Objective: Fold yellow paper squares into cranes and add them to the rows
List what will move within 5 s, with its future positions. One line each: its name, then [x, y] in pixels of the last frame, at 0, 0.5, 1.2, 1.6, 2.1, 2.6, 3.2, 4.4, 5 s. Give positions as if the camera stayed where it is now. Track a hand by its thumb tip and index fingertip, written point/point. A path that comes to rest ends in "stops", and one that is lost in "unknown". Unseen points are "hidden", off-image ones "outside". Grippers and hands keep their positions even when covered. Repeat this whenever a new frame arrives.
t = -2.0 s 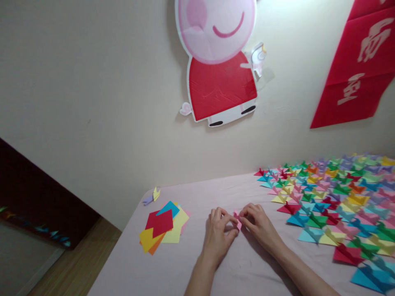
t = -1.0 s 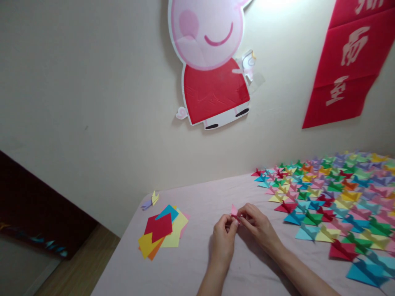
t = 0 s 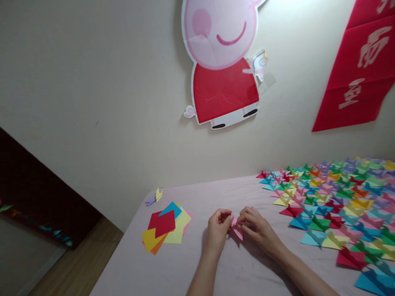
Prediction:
pink paper crane: [236, 227] [235, 228] [237, 226] [237, 226] [237, 227] [237, 231] [332, 259] stops
left hand: [233, 215]/[231, 215] [231, 220]/[236, 221] [232, 222]/[234, 227] [233, 224]/[235, 227] [232, 225]/[236, 227] [231, 223]/[235, 220] [236, 235]/[243, 235] [231, 236]/[238, 236] [166, 234]/[165, 220]
right hand: [239, 222]/[240, 230] [238, 224]/[240, 231] [238, 224]/[241, 230] [238, 223]/[240, 227] [241, 224]/[240, 229] [244, 224]/[244, 231] [342, 252]/[346, 261] [235, 237]/[232, 243] [240, 225]/[239, 230]

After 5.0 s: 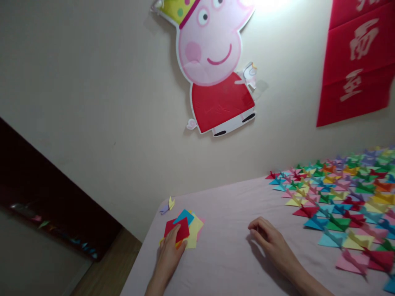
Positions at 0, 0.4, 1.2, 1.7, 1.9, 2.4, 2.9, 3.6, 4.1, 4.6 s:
pale yellow paper square: [192, 234] [192, 234] [192, 233] [196, 224] [222, 232] [252, 239] [256, 244] [254, 243] stops
left hand: [181, 241]/[179, 227] [182, 236]/[181, 229] [193, 240]/[193, 232] [194, 233]/[196, 232] [220, 235]/[223, 238] [244, 255]/[253, 249] [249, 265]/[253, 242] [251, 269]/[259, 248] [252, 270]/[258, 247] [279, 282]/[264, 250]
right hand: [251, 228]/[251, 233] [252, 229]/[250, 233] [250, 229]/[249, 233] [253, 229]/[249, 229] [253, 230]/[248, 225] [264, 239]/[261, 244] [265, 240]/[269, 247] [262, 236]/[265, 242] stops

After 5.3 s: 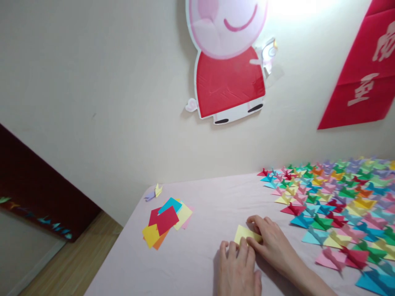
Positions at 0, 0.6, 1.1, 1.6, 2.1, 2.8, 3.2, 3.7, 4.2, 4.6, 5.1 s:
pale yellow paper square: [245, 235] [246, 234] [243, 237] [241, 241] [248, 248] [245, 239] [243, 238] [244, 237] [244, 236] [245, 236] [245, 239]
left hand: [264, 269]/[252, 244] [258, 269]/[250, 244] [251, 271]/[239, 248] [238, 262]/[226, 231] [263, 292]/[249, 248] [248, 266]/[242, 239] [248, 265]/[246, 243] [251, 269]/[246, 241] [257, 278]/[246, 244] [260, 278]/[247, 245] [244, 270]/[231, 248]

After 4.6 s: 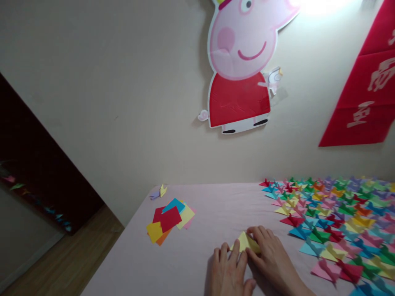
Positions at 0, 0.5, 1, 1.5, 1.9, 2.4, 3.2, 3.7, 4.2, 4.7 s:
pale yellow paper square: [244, 243] [245, 246] [246, 244] [249, 244] [250, 249] [243, 250] [238, 248] [238, 248] [238, 249] [240, 246]
left hand: [258, 283]/[246, 251] [242, 274]/[231, 252] [230, 259]/[232, 231] [235, 255]/[242, 228] [237, 253]/[249, 258] [233, 263]/[240, 264] outside/[243, 257] stops
right hand: [251, 248]/[247, 237] [267, 254]/[255, 238] [267, 252]/[257, 237] [266, 261]/[254, 234] [262, 266]/[258, 266] [254, 254]/[254, 261] [243, 237]/[243, 244] [242, 237]/[243, 243] [244, 241]/[241, 241] [247, 252]/[239, 239]

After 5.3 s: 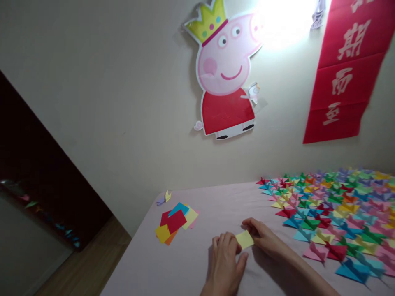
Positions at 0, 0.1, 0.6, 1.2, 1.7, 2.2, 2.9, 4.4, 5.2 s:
pale yellow paper square: [244, 240] [243, 239] [238, 241] [241, 243] [249, 254] [253, 262] [255, 248] [248, 241] [249, 242]
left hand: [244, 255]/[242, 252] [239, 246]/[240, 246] [221, 252]/[229, 236] [232, 239]/[226, 222] [237, 258]/[245, 250] [246, 258]/[253, 255] [246, 261]/[252, 257] [275, 285]/[252, 250] [274, 289]/[251, 250]
right hand: [253, 239]/[243, 229] [253, 239]/[243, 229] [245, 237]/[240, 228] [247, 221]/[245, 211] [253, 258]/[251, 253] [256, 268]/[256, 265] [273, 255]/[259, 254] [251, 235]/[250, 238] [255, 245]/[247, 232]

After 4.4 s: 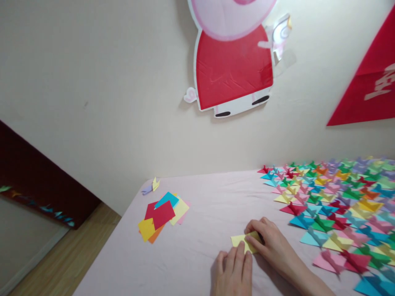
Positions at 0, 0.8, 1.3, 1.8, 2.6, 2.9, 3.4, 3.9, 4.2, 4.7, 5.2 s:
pale yellow paper square: [245, 242] [246, 242] [246, 244] [246, 244] [256, 233] [248, 219] [243, 224] [238, 219] [233, 222] [237, 213] [242, 212]
left hand: outside/[249, 252] outside/[248, 251] [260, 291]/[235, 254] [246, 262]/[235, 230] [241, 243]/[242, 243] [234, 221]/[235, 219] [233, 217]/[231, 223] [232, 217]/[229, 221] [228, 214]/[222, 210] [230, 217]/[233, 218] [233, 218]/[237, 220]
right hand: [250, 235]/[248, 238] [253, 246]/[245, 230] [266, 252]/[247, 226] [263, 249]/[250, 225] [264, 218]/[260, 224] [250, 208]/[252, 219] [245, 217]/[240, 211] [251, 213]/[249, 210] [242, 223]/[237, 217] [245, 218]/[242, 217] [242, 219]/[240, 222]

